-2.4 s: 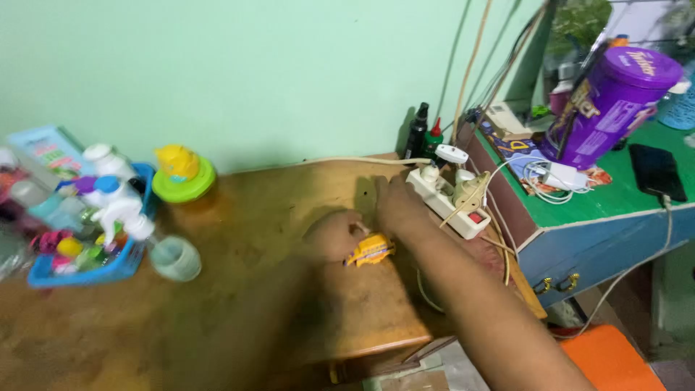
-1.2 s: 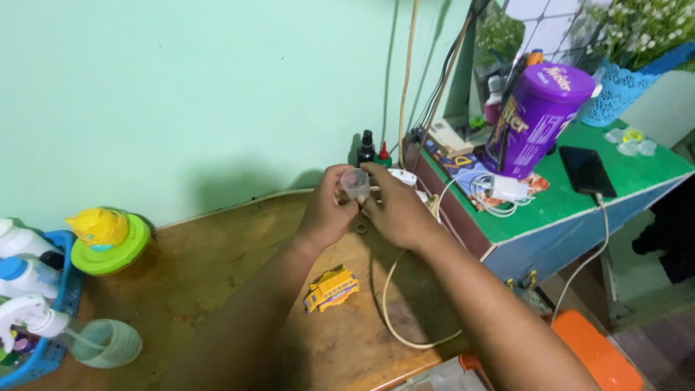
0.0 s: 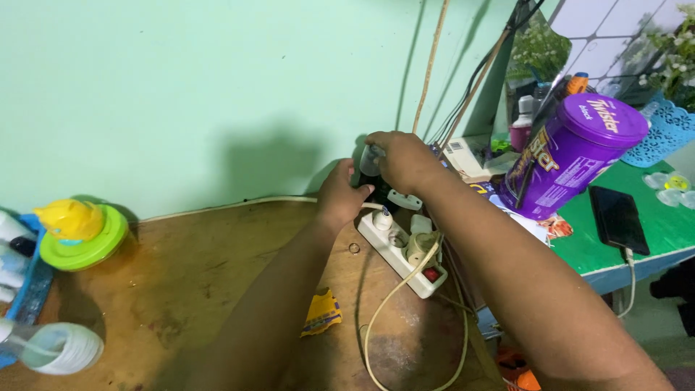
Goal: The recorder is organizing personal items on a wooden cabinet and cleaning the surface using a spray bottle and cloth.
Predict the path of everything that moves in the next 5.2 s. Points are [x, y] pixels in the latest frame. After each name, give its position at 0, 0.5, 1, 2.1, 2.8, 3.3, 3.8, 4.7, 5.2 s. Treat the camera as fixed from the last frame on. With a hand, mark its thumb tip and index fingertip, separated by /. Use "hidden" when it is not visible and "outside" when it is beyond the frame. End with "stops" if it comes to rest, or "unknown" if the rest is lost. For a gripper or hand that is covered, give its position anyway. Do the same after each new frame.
clear plastic cap: [371, 159] [376, 137] hidden [367, 193] [365, 169] [383, 157] hidden hidden hidden
black spray bottle: [367, 180] [358, 164] [355, 163] [359, 172] stops
small metal ring: [354, 248] [354, 248] [354, 248] [354, 248] [354, 248] [355, 244] [350, 222] hidden hidden
left hand: [371, 187]/[355, 164] [365, 177]/[349, 158] [360, 178]/[348, 161] [377, 198]/[360, 206] [356, 188]/[360, 177] [356, 253]/[360, 246] [347, 227]/[355, 220] [322, 218]/[329, 216] [298, 236]/[305, 237]
right hand: [387, 165]/[369, 141] [385, 144]/[386, 118] [382, 164]/[362, 142] [389, 173]/[382, 164] [364, 155]/[363, 155] [398, 161]/[390, 140] [393, 173]/[406, 165] [378, 166]/[361, 126] [366, 165]/[370, 148]

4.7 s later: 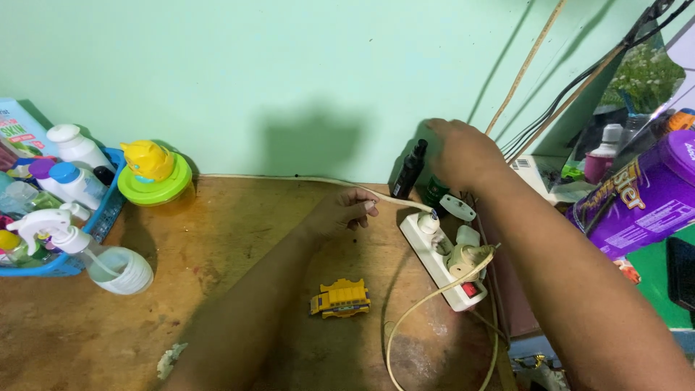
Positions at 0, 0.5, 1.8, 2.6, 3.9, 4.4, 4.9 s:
left hand: [370, 204]/[376, 203] [341, 217]/[347, 220] [280, 213]/[284, 212] [270, 194]/[278, 186] [281, 196]/[278, 201] [281, 198]/[281, 202] [256, 215]/[251, 216]
right hand: [437, 163]/[428, 121] [424, 160]/[431, 145] [306, 199]/[312, 185] [287, 199]/[289, 181] [283, 201]/[285, 194] [303, 194]/[302, 192] [268, 203]/[274, 189]

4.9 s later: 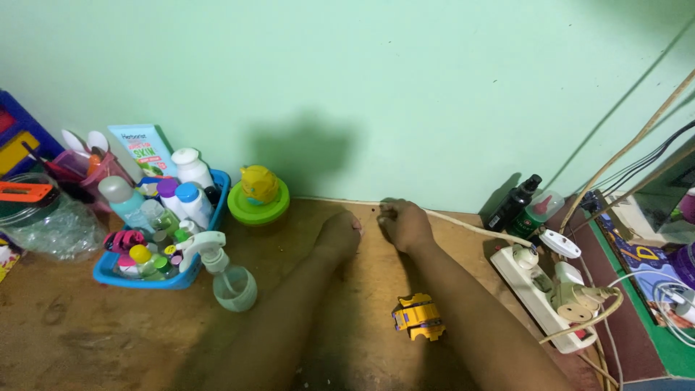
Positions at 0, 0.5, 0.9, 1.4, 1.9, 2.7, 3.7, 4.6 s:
left hand: [361, 230]/[356, 231] [342, 232]/[333, 235] [346, 223]/[339, 233] [334, 240]/[341, 249] [315, 286]/[326, 285] [220, 343]/[226, 329] [8, 298]/[25, 291] outside
right hand: [380, 220]/[383, 206] [366, 209]/[369, 212] [367, 212]/[377, 211] [335, 260]/[333, 256] [331, 274]/[329, 269] [186, 368]/[186, 354] [16, 295]/[22, 282] outside

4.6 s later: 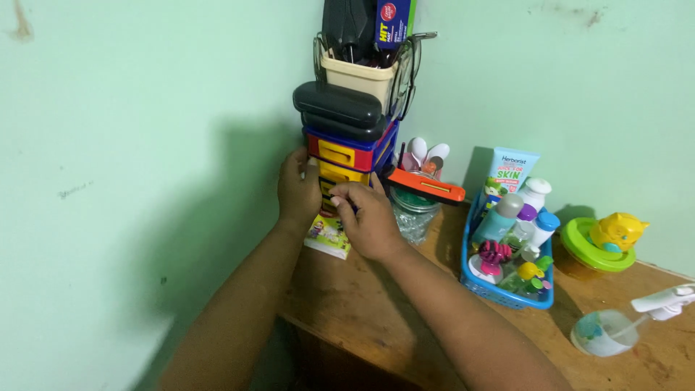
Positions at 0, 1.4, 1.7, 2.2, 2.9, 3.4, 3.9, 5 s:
left hand: [312, 160]/[305, 150] [290, 159]/[300, 154] [293, 164]/[298, 155] [304, 174]/[306, 158] [308, 190]/[311, 187] [302, 193]/[307, 196] [302, 197]/[307, 197] [326, 216]/[318, 208]
right hand: [337, 200]/[336, 194] [317, 207]/[315, 202] [326, 202]/[329, 195] [324, 209]/[325, 204] [328, 226]/[329, 222] [336, 225]/[337, 220] [340, 209]/[343, 199] [352, 246]/[353, 240]

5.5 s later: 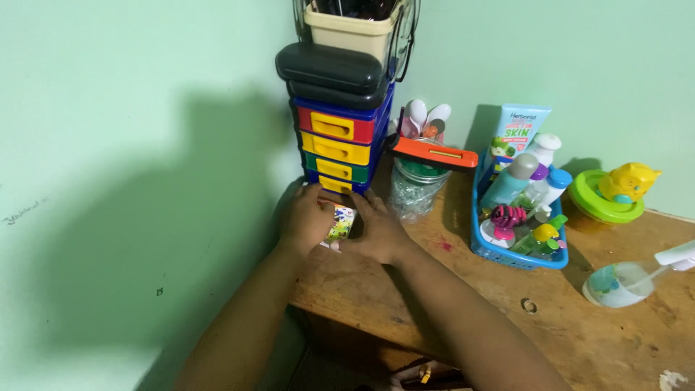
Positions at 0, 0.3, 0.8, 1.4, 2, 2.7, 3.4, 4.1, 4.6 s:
small metal ring: [528, 305] [528, 305] [528, 305] [528, 305] [531, 310] [535, 316] [525, 308] [484, 267] [442, 240]
small yellow-green printed box: [340, 223] [335, 214] [338, 205] [324, 210] stops
left hand: [327, 204]/[321, 187] [321, 204]/[310, 186] [332, 211]/[320, 188] [399, 232]/[397, 222] [526, 303]/[522, 294] [578, 337]/[571, 321] [561, 329]/[555, 324] [521, 287]/[516, 285] [457, 242]/[453, 243]
right hand: [335, 248]/[353, 188] [338, 243]/[351, 194] [343, 235]/[357, 209] [407, 261]/[404, 244] [542, 317]/[537, 306] [588, 340]/[591, 328] [597, 344]/[596, 328] [585, 329]/[584, 307] [484, 258]/[478, 248]

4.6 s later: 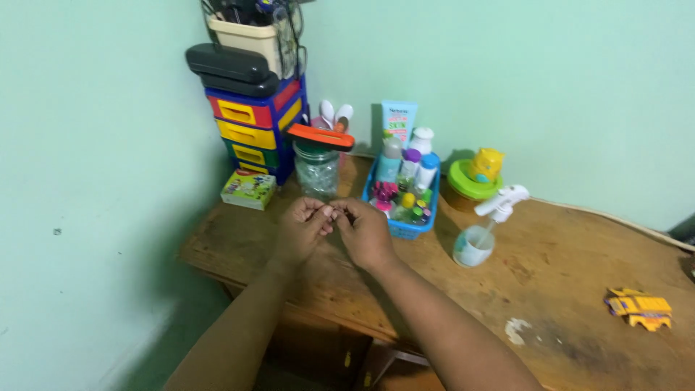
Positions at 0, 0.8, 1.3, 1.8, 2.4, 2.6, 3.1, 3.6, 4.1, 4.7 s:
small metal ring: [332, 213] [237, 157] [238, 160] [248, 151] hidden hidden hidden hidden hidden hidden
red mini drawer with yellow handle: [239, 113] [234, 120] [229, 123] [229, 130] [230, 133] [229, 132] [232, 127] [239, 123] stops
left hand: [327, 207]/[326, 209] [202, 108]/[190, 95] [193, 113]/[181, 100] [188, 116]/[171, 104] [203, 127]/[171, 101] [201, 127]/[168, 103] [209, 133]/[178, 104] [220, 136]/[192, 101] [226, 145]/[202, 111] [292, 192]/[281, 162]
right hand: [336, 214]/[334, 207] [226, 154]/[261, 117] [227, 158]/[255, 121] [235, 149]/[246, 131] [218, 112]/[222, 106] [217, 119]/[220, 114] [215, 152]/[217, 132] [216, 150]/[221, 132] [225, 161]/[230, 139] [306, 205]/[311, 183]

